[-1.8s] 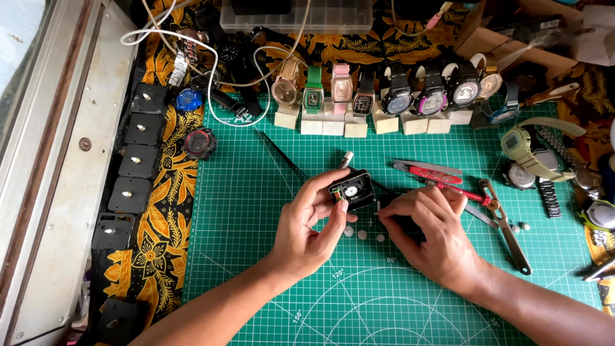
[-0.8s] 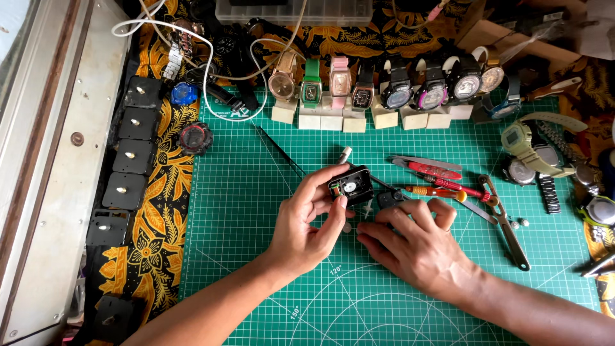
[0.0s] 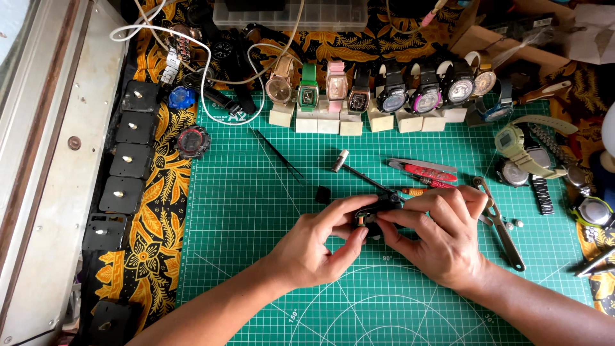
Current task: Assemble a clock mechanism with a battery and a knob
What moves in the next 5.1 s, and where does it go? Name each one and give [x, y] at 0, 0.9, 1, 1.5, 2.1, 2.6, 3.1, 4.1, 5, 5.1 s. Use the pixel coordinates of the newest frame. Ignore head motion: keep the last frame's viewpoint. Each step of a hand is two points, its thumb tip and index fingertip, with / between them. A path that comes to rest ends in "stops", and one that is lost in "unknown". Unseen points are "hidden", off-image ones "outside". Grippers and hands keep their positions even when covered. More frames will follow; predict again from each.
black clock mechanism housing: [369, 218] [366, 211] [366, 210] [364, 207] [364, 207] [363, 206] [337, 179] [346, 184] [367, 212] [368, 214]
small white plastic gear: [373, 222] [372, 213] [371, 212] [366, 209] [364, 209] [365, 209] [335, 180] [344, 186] hidden hidden
white gear with long shaft: [366, 208] [366, 208] [366, 208] [366, 208] [366, 208] [366, 208] [366, 208] [370, 209] [379, 213] [377, 212]
left hand: [366, 238]/[376, 199] [361, 227]/[369, 193] [360, 228]/[369, 192] [359, 225]/[367, 189] [359, 225]/[367, 189] [358, 225]/[366, 189] [333, 197]/[329, 161] [342, 203]/[339, 167] [364, 232]/[373, 196] [365, 236]/[376, 197]
right hand: [377, 218]/[389, 215] [392, 223]/[384, 217] [388, 223]/[379, 217] [387, 225]/[372, 213] [386, 222]/[374, 210] [384, 223]/[374, 210] [378, 240]/[378, 220] [376, 223]/[376, 212] [380, 222]/[388, 212] [383, 221]/[392, 213]

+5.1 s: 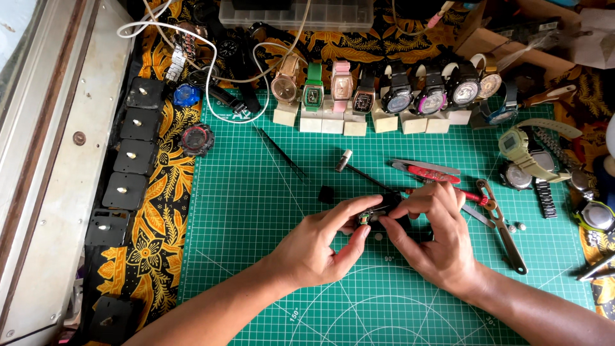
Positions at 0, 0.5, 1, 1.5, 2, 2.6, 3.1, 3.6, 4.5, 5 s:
black clock mechanism housing: [372, 214] [368, 207] [368, 204] [366, 203] [367, 203] [367, 202] [368, 204] [369, 205] [360, 196] [345, 183]
white gear with long shaft: [381, 212] [373, 206] [371, 205] [369, 203] [370, 203] [369, 203] [370, 204] [371, 207] [364, 196] [349, 181]
left hand: [368, 236]/[379, 197] [363, 227]/[370, 189] [362, 225]/[369, 187] [360, 224]/[366, 185] [360, 224]/[368, 185] [360, 224]/[367, 185] [360, 224]/[367, 187] [362, 226]/[372, 190] [355, 216]/[356, 178] [341, 201]/[339, 164]
right hand: [386, 222]/[395, 214] [382, 224]/[373, 212] [380, 229]/[370, 213] [382, 228]/[374, 211] [379, 231]/[371, 212] [379, 230]/[373, 211] [381, 227]/[376, 207] [378, 231]/[375, 216] [388, 226]/[388, 215] [387, 242]/[380, 225]

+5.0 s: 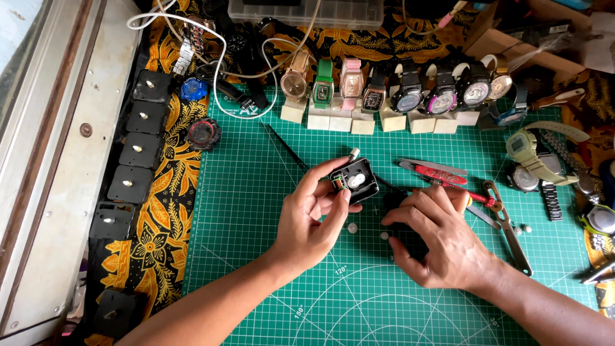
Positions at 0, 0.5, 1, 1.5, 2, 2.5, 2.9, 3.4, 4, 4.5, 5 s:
black clock mechanism housing: [355, 181] [355, 181] [311, 150] [303, 149] [316, 157] [336, 166] [343, 169] [345, 170] [345, 171] [350, 175] [345, 180]
white gear with long shaft: [358, 179] [360, 179] [315, 146] [306, 144] [319, 154] [341, 163] [347, 167] hidden hidden hidden hidden
small black plastic plate: [332, 190] [332, 190] [332, 190] [332, 190] [364, 172] [372, 166] [366, 168] [354, 169] [355, 172] [356, 175] [351, 181]
left hand: [350, 198]/[348, 161] [350, 198]/[348, 161] [305, 172]/[293, 139] [292, 172]/[284, 137] [303, 174]/[300, 138] [329, 186]/[327, 145] [335, 192]/[334, 149] [339, 197]/[338, 153] [341, 198]/[340, 154] [352, 205]/[344, 160] [344, 196]/[343, 166]
right hand: [393, 241]/[387, 224] [413, 221]/[404, 197] [434, 192]/[420, 189] [351, 221]/[343, 195] [370, 175]/[360, 169] [384, 169]/[376, 158] [377, 172]/[372, 163] [367, 173]/[368, 171] [367, 176]/[367, 173] [366, 179]/[371, 176] [359, 187]/[367, 167]

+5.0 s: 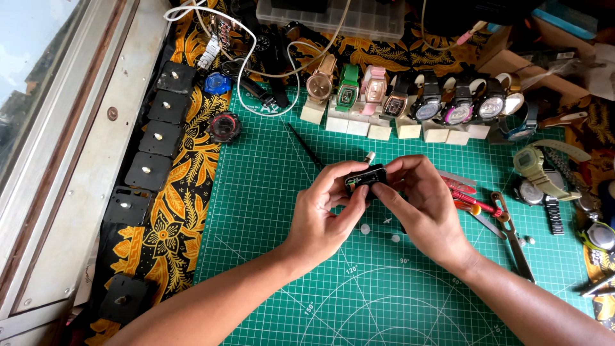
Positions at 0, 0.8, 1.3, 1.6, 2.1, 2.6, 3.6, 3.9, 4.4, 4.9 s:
black clock mechanism housing: [365, 181] [364, 183] [352, 171] [355, 171] [362, 174] [364, 176] [358, 174] [359, 175] [363, 179] [365, 178]
small black plastic plate: [369, 183] [369, 186] [357, 171] [359, 172] hidden hidden hidden hidden hidden hidden
tiny white rotor pinion: [387, 221] [387, 221] [389, 221] [383, 213] [366, 195] [368, 192] hidden hidden hidden hidden
round white plastic gear: [365, 229] [365, 229] [365, 229] [365, 229] [365, 229] [365, 229] [364, 230] [369, 220] [367, 183] [371, 185]
left hand: [365, 195]/[367, 166] [362, 194]/[366, 168] [351, 180]/[349, 156] [353, 182]/[352, 157] [359, 189]/[359, 160] [362, 193]/[364, 162] [357, 183]/[358, 164] [357, 183]/[358, 164] [364, 194]/[364, 168] [366, 198]/[365, 167]
right hand: [377, 188]/[386, 169] [376, 189]/[373, 175] [390, 232]/[384, 222] [383, 216]/[386, 213] [378, 199]/[373, 190] [379, 197]/[376, 186] [363, 241]/[364, 231] [373, 231]/[369, 220] [382, 192]/[379, 180] [381, 190]/[386, 187]

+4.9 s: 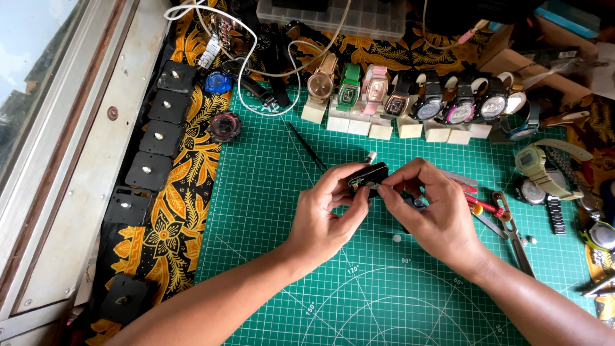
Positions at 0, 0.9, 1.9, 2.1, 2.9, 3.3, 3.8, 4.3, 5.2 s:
round white plastic gear: [373, 185] [369, 178] [369, 176] [368, 176] [366, 169] [367, 170] [368, 171] hidden hidden
small translucent white gear: [397, 237] [397, 237] [397, 237] [397, 237] [397, 237] [397, 237] [395, 235] [375, 175] [375, 176]
left hand: [368, 198]/[368, 168] [368, 193]/[365, 162] [368, 195]/[363, 158] [367, 195]/[363, 158] [354, 182]/[360, 154] [355, 183]/[360, 157] [357, 183]/[363, 156] [362, 188]/[368, 155] [362, 187]/[370, 153]
right hand: [384, 191]/[388, 188] [383, 185]/[379, 174] [386, 185]/[376, 175] [386, 182]/[375, 172] [406, 264]/[410, 253] [419, 244]/[415, 238] [396, 236]/[397, 237] [380, 186]/[384, 177] [378, 180]/[371, 177]

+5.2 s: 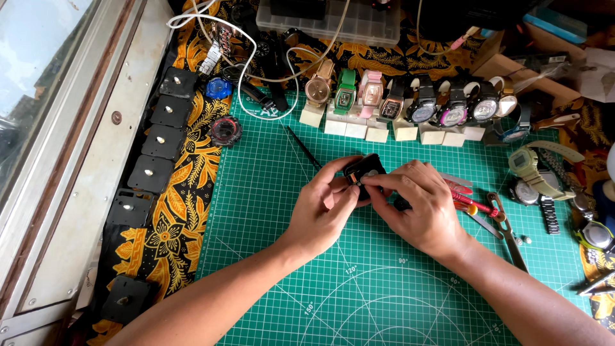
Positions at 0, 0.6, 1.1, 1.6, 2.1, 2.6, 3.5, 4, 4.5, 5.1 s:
left hand: [358, 187]/[366, 154] [360, 188]/[367, 155] [358, 188]/[366, 155] [356, 185]/[365, 155] [350, 183]/[361, 154] [348, 180]/[359, 153] [351, 184]/[362, 158] [349, 184]/[361, 156] [350, 184]/[361, 156] [355, 184]/[363, 157]
right hand: [373, 180]/[366, 177] [371, 183]/[367, 177] [377, 182]/[368, 182] [376, 181]/[372, 171] [383, 187]/[373, 167] [384, 187]/[374, 176] [385, 185]/[375, 171] [387, 184]/[379, 176] [388, 184]/[375, 168] [384, 183]/[387, 157]

